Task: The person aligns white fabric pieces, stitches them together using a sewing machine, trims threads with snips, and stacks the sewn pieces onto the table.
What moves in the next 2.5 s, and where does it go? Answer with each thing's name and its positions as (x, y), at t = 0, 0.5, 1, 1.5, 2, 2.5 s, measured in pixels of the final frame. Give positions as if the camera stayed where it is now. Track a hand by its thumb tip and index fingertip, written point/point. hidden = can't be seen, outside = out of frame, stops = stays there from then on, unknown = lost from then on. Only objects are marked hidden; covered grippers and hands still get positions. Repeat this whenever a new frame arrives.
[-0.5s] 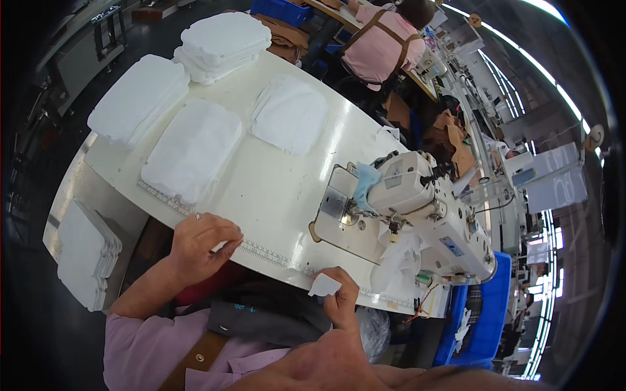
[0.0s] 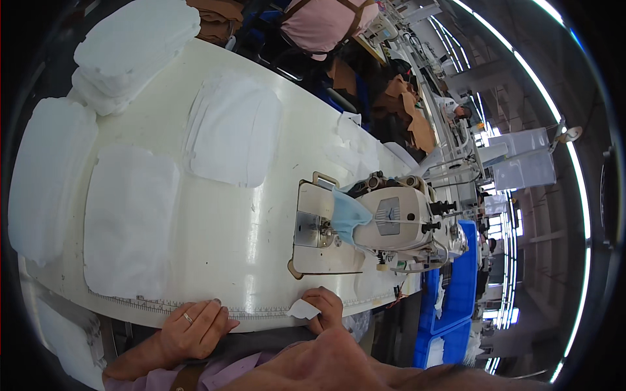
small white fabric piece: (303, 310) (293, 316) (305, 327) (313, 323) (321, 320) (306, 332)
bunch of white fabric strips: (377, 277) (377, 277) (377, 277) (372, 273) (360, 271) (366, 253)
left hand: (232, 320)/(220, 312) (311, 154)/(326, 128) (320, 126)/(328, 110) (357, 154)/(360, 147) (355, 168)/(355, 163) (288, 140)/(288, 131)
right hand: (302, 310)/(301, 301) (300, 314)/(295, 304) (319, 324)/(308, 322) (333, 288)/(323, 284) (329, 317)/(319, 311) (315, 334)/(309, 327)

